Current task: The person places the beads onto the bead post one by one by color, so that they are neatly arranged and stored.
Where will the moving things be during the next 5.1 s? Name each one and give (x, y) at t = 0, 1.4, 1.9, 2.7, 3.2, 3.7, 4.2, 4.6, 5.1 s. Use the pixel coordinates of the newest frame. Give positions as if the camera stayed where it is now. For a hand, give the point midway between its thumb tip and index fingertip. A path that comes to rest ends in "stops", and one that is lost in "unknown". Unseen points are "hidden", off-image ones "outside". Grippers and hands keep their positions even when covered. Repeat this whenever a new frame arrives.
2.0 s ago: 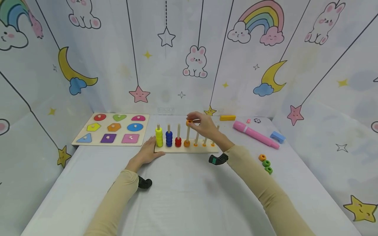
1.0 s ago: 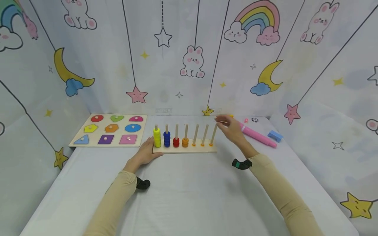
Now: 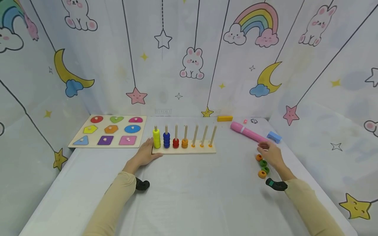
orange wooden bead: (259, 157) (213, 118) (188, 123) (185, 138) stops
right hand: (260, 146) (212, 114) (186, 118) (189, 120) (218, 120) (245, 136) (263, 153) (268, 169) (264, 170)

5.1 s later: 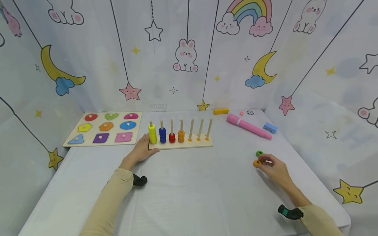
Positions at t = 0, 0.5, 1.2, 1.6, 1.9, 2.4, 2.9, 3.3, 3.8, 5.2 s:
orange wooden bead: (257, 163) (254, 162) (228, 125) (211, 116) (195, 118) (182, 119) (181, 130) stops
green wooden bead: (259, 153) (259, 153) (259, 153) (259, 153) (259, 153) (259, 153) (259, 153) (259, 153) (259, 153) (252, 145)
right hand: (260, 162) (253, 161) (227, 123) (209, 115) (193, 116) (179, 119) (184, 116) (215, 113) (246, 135) (252, 143)

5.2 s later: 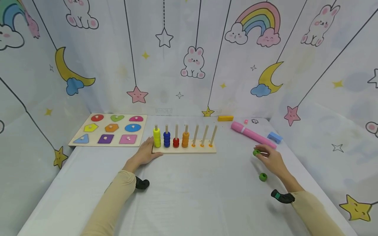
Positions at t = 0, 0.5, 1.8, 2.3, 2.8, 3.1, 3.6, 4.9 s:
green wooden bead: (256, 153) (225, 129) (194, 144) stops
green wooden bead: (263, 177) (263, 177) (263, 177) (263, 177) (263, 177) (263, 177) (266, 180) (205, 126)
right hand: (257, 151) (226, 128) (208, 123) (232, 136) (254, 159) (258, 169) (261, 174) (203, 124)

